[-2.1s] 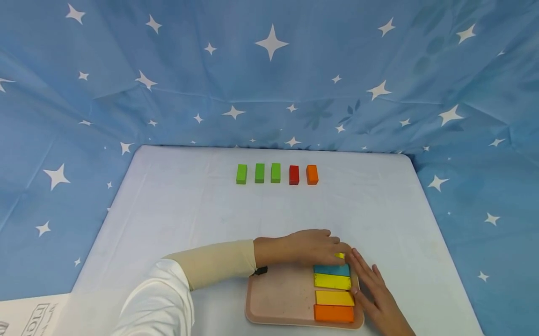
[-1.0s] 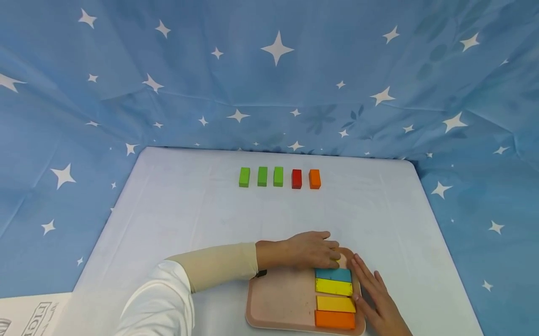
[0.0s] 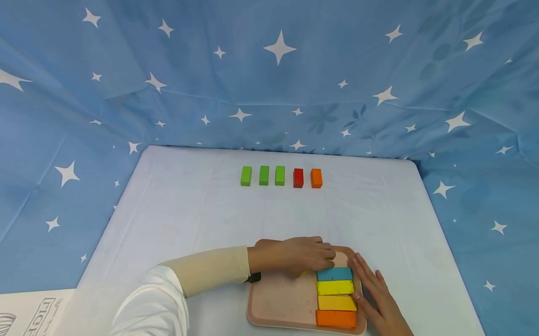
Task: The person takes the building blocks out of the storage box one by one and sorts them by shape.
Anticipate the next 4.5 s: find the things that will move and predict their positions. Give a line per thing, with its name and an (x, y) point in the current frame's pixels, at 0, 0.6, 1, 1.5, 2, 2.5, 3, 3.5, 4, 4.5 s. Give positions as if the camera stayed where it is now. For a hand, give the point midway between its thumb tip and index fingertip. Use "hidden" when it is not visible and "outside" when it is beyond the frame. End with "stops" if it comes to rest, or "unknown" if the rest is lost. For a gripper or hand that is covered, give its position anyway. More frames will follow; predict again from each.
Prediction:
long yellow block: hidden (317, 263) (303, 245) (255, 207) (246, 204) stops
left hand: (324, 272) (325, 269) (313, 248) (264, 207) (252, 205) (252, 206) (251, 207) (252, 205) (284, 214) (326, 250)

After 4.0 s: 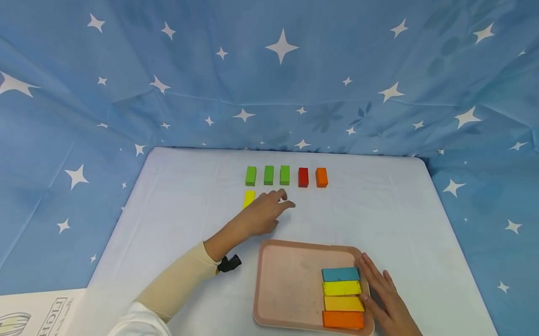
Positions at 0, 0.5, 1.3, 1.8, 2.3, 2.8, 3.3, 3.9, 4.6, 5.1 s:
long blue block: (340, 274) (340, 274) (348, 276) (348, 276) (347, 275) (335, 278) (328, 275) (325, 265) (280, 212) (269, 208)
left hand: (289, 214) (331, 250) (348, 289) (347, 287) (343, 286) (343, 285) (339, 281) (337, 272) (291, 214) (279, 209)

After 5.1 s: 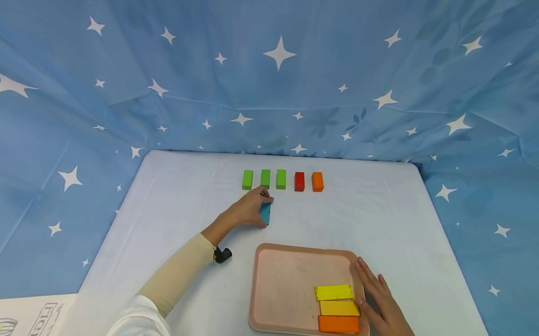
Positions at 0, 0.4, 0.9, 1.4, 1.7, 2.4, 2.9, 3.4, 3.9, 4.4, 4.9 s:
long yellow block: (334, 292) (334, 292) (334, 292) (334, 292) (334, 292) (341, 293) (334, 292) (335, 287) (315, 247) (288, 214) (285, 211)
left hand: (275, 213) (274, 213) (274, 212) (313, 248) (331, 284) (343, 305) (340, 299) (347, 295) (324, 251) (296, 214) (292, 211)

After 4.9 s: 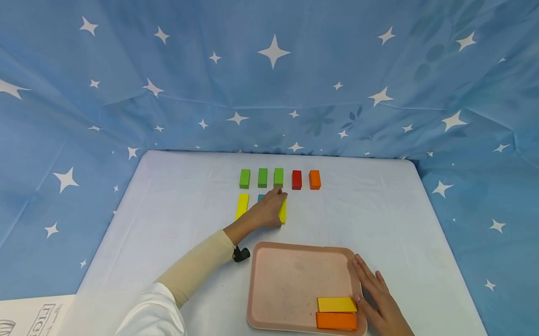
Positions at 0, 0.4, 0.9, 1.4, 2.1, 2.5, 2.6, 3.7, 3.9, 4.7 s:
left hand: (289, 209) (287, 209) (286, 210) (287, 210) (323, 238) (336, 268) (338, 281) (338, 310) stops

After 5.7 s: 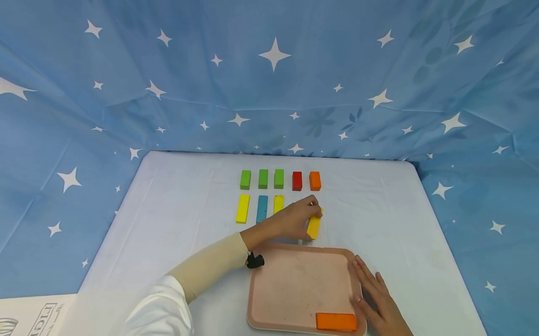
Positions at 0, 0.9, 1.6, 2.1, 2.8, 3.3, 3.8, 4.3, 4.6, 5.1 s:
long amber block: (314, 225) (300, 211) stops
left hand: (323, 229) (307, 214) (306, 214) (306, 211) (337, 275) (338, 319) (341, 325) (343, 325) (346, 330) (340, 331)

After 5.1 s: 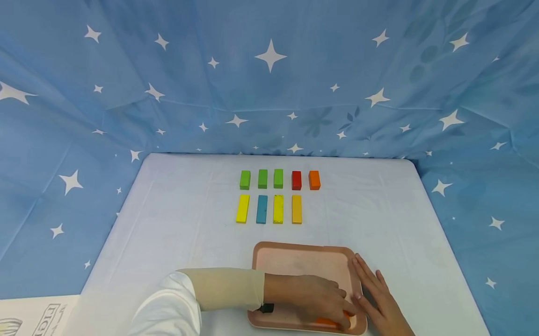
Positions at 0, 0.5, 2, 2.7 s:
long orange block: (332, 320) (324, 309) (322, 215) (321, 212)
left hand: (340, 328) (325, 320) (325, 215) (327, 211)

